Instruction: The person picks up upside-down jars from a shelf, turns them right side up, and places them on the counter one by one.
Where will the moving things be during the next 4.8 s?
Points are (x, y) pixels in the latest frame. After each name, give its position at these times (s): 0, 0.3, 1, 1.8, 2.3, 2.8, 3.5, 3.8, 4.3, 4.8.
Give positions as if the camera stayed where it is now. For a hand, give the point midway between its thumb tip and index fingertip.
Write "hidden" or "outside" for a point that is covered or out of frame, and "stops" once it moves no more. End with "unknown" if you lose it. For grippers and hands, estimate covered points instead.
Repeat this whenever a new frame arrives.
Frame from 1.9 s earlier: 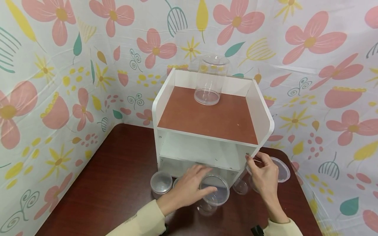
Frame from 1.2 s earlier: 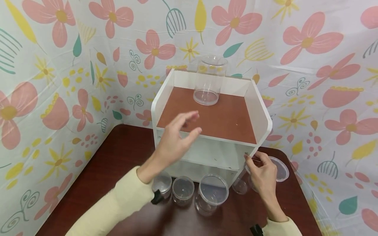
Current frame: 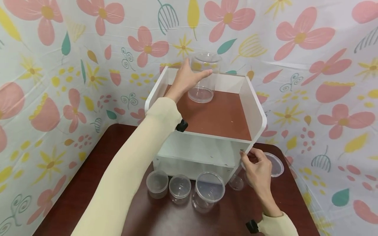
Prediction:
tall clear plastic jar with lid: (204, 78) (204, 78) (205, 77) (205, 81) (199, 91) (194, 101) (184, 123) (182, 134) (182, 146) (187, 154)
left hand: (205, 62) (206, 61) (212, 59) (208, 62) (197, 71) (190, 81) (177, 105) (176, 117) (177, 130) (182, 140)

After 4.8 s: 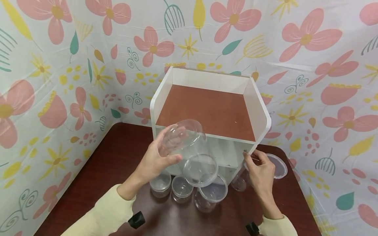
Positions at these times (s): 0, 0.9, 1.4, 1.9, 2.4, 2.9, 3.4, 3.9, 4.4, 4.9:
tall clear plastic jar with lid: (191, 153) (195, 159) (196, 160) (198, 162) (200, 164) (202, 165) (206, 166) (217, 167) (231, 167) (246, 169)
left hand: (186, 139) (188, 145) (189, 147) (190, 149) (189, 150) (189, 151) (185, 152) (174, 149) (162, 145) (161, 136)
right hand: (253, 151) (251, 162) (235, 171) (222, 177) (214, 181) (217, 179) (225, 176) (239, 174) (254, 172) (271, 173)

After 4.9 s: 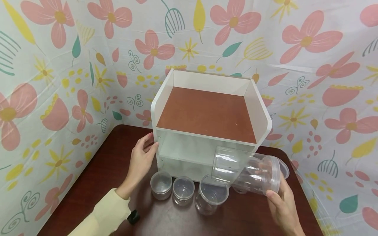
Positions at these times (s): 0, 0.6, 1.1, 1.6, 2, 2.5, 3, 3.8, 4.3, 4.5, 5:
tall clear plastic jar with lid: (247, 171) (264, 173) (273, 175) (275, 180) (269, 184) (261, 188) (253, 192) (244, 197) (243, 198) stops
right hand: (272, 175) (297, 174) (306, 175) (302, 178) (291, 180) (279, 184) (268, 188) (258, 195) (257, 196) stops

